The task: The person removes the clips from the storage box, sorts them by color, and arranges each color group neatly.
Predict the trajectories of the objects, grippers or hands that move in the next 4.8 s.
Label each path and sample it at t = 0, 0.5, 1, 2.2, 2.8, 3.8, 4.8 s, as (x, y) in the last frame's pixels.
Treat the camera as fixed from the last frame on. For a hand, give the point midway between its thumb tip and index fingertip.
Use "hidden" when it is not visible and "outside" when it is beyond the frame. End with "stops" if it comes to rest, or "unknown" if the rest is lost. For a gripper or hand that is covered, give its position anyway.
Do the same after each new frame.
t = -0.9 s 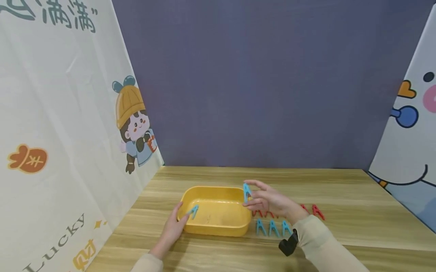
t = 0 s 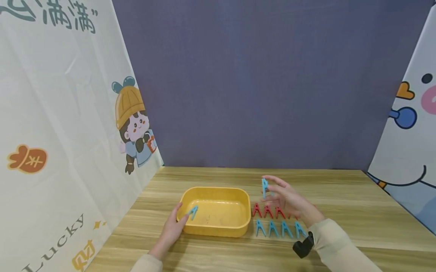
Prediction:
blue clothespin: (265, 187) (273, 186) (282, 187) (306, 200) (312, 210) (313, 227) (303, 234)
right hand: (268, 183) (276, 182) (287, 182) (310, 197) (315, 208) (316, 228) (307, 206)

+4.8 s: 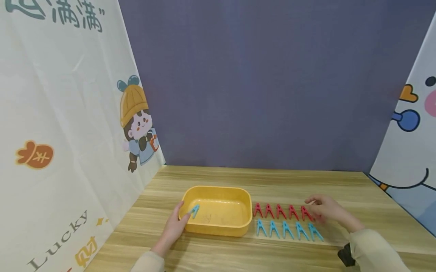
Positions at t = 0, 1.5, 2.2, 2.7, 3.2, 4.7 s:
right hand: (309, 206) (255, 177) (229, 178) (215, 187) (203, 200) (190, 221)

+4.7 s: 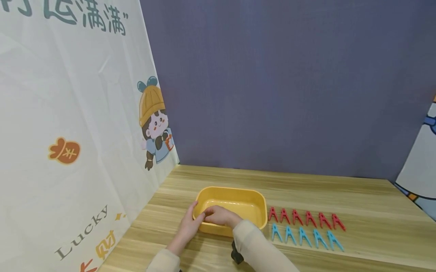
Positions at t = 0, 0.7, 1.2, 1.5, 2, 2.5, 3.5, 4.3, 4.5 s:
blue clothespin: hidden (215, 212) (221, 204) (228, 204) (239, 203) (254, 198) (293, 195) (314, 201) (320, 203)
right hand: (204, 221) (213, 212) (219, 204) (225, 203) (238, 201) (254, 197) (293, 193) (315, 198) (320, 200)

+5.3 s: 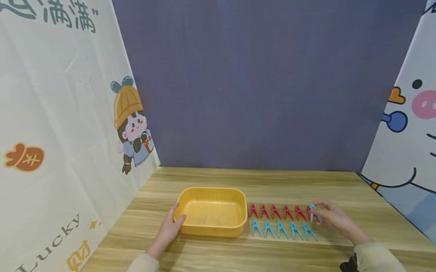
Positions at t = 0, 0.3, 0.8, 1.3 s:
blue clothespin: (313, 212) (316, 217) (320, 226) (322, 231)
right hand: (314, 208) (319, 214) (322, 224) (323, 229)

